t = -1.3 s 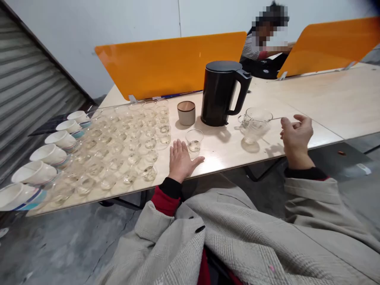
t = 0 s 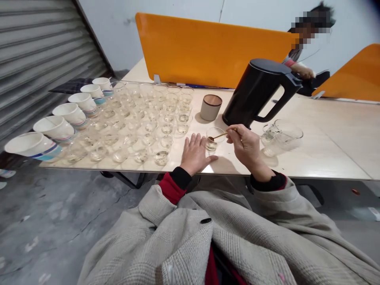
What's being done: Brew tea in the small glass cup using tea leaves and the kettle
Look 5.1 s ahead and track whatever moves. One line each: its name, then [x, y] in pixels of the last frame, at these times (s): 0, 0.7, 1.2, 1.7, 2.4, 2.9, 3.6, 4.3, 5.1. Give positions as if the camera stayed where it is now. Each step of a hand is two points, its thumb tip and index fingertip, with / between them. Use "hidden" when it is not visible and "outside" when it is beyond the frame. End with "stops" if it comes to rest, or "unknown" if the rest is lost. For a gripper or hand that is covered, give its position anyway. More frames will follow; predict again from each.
long gold spoon: [222, 135] [226, 138] [223, 141] [225, 141] [334, 130] [301, 137] stops
right hand: [230, 131]/[226, 134] [233, 134]/[229, 137] [232, 136]/[228, 138] [231, 139]/[227, 140] [347, 134]/[350, 134] [312, 146]/[334, 138] [215, 153]/[218, 134] stops

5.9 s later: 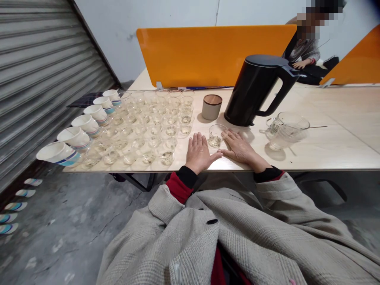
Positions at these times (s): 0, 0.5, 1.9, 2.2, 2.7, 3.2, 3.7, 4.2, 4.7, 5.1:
small clear cup: [216, 136] [216, 136] [188, 138] stops
small clear cup: hidden hidden hidden hidden [283, 137] [296, 131] [228, 130] [214, 134] stops
left hand: [222, 153]/[203, 136] [222, 153]/[203, 136] [212, 173]/[212, 162] [212, 172]/[213, 160] [213, 170]/[214, 158] [214, 171]/[215, 158] [213, 172]/[215, 159] stops
right hand: [217, 150]/[220, 133] [217, 150]/[221, 130] [187, 144]/[192, 127] [244, 136]/[247, 125] [291, 137]/[284, 135] [306, 128]/[301, 129] [233, 131]/[229, 134] [218, 135]/[213, 136] [226, 115]/[227, 105] [204, 106]/[210, 95]

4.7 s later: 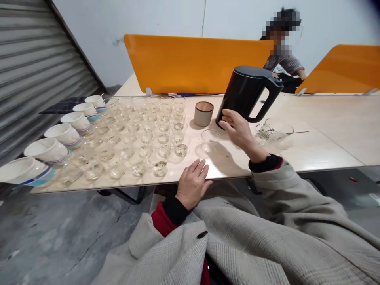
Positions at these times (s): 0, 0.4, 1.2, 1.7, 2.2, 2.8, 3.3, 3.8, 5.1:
long gold spoon: [292, 133] [292, 133] [292, 133] [292, 133] [292, 133] [292, 133] [292, 133] [292, 133] [254, 163]
grey ceramic tea canister: [203, 116] [201, 117] [227, 111] [213, 165] [210, 164] [214, 161] [217, 166] stops
round wooden lid: [204, 107] [203, 107] [244, 98] [219, 157] [217, 155] [247, 157] [251, 151] stops
left hand: [209, 181]/[209, 166] [210, 182]/[209, 166] [213, 181]/[209, 162] [224, 180]/[206, 151] [223, 173]/[207, 148] [222, 173]/[205, 149] [225, 176]/[208, 149] [226, 179]/[207, 149] [228, 178]/[209, 149]
right hand: [219, 122]/[219, 112] [196, 113]/[202, 102] [226, 114]/[238, 83] [212, 168]/[216, 142] [209, 162]/[211, 141] [240, 161]/[246, 148] [255, 162]/[260, 146] unknown

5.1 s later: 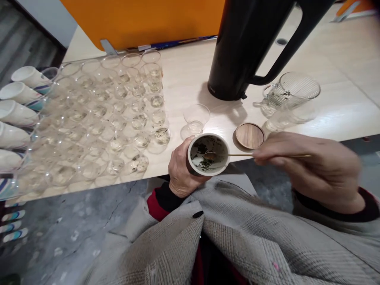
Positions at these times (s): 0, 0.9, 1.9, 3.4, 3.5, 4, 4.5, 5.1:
long gold spoon: [252, 155] [213, 167] [229, 149] [235, 106] [234, 107] [218, 116] [215, 114] [215, 116]
grey ceramic tea canister: [208, 156] [206, 157] [208, 157] [202, 153] stops
right hand: [258, 163]/[247, 165] [226, 168]/[216, 172] [238, 138]/[236, 147] [257, 101]/[246, 103] [255, 101]/[244, 103] [228, 120]/[219, 119] [227, 119]/[216, 118] [227, 124]/[216, 121]

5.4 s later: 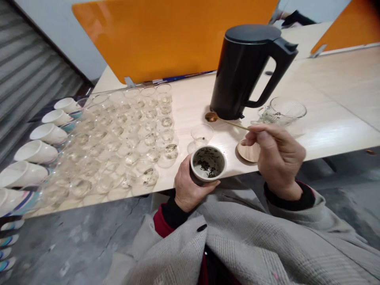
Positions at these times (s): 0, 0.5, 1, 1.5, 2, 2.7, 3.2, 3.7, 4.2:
long gold spoon: [237, 125] [309, 111] [308, 115] stops
grey ceramic tea canister: [207, 165] [206, 163] [207, 161] [210, 160] [206, 164] [203, 163] [206, 167] [206, 115] [192, 107]
round wooden lid: [248, 150] [248, 150] [248, 150] [245, 149] [218, 158] [207, 159] [211, 163] [217, 95] [192, 94]
left hand: [218, 180]/[194, 154] [217, 176]/[194, 152] [218, 174]/[193, 151] [221, 177]/[196, 151] [223, 176]/[197, 151] [220, 173]/[199, 153] [222, 178]/[202, 153] [225, 188]/[208, 157] [222, 187]/[210, 160]
right hand: [261, 132]/[253, 127] [324, 101]/[319, 110] [348, 126]/[354, 114] [235, 155]/[237, 139] [209, 171]/[204, 145] [195, 176]/[193, 152] [200, 174]/[198, 150] [202, 107]/[202, 77] [185, 104]/[186, 89]

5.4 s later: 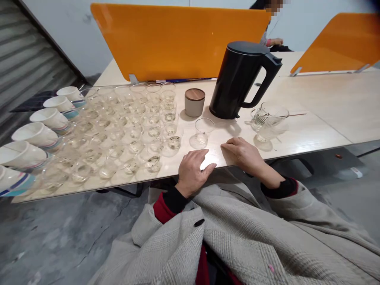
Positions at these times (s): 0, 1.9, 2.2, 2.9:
black electric kettle: [239, 81] hidden hidden [292, 130]
left hand: [215, 163]/[210, 151] [213, 163]/[209, 152] [215, 163]/[209, 151] [210, 151]/[199, 137]

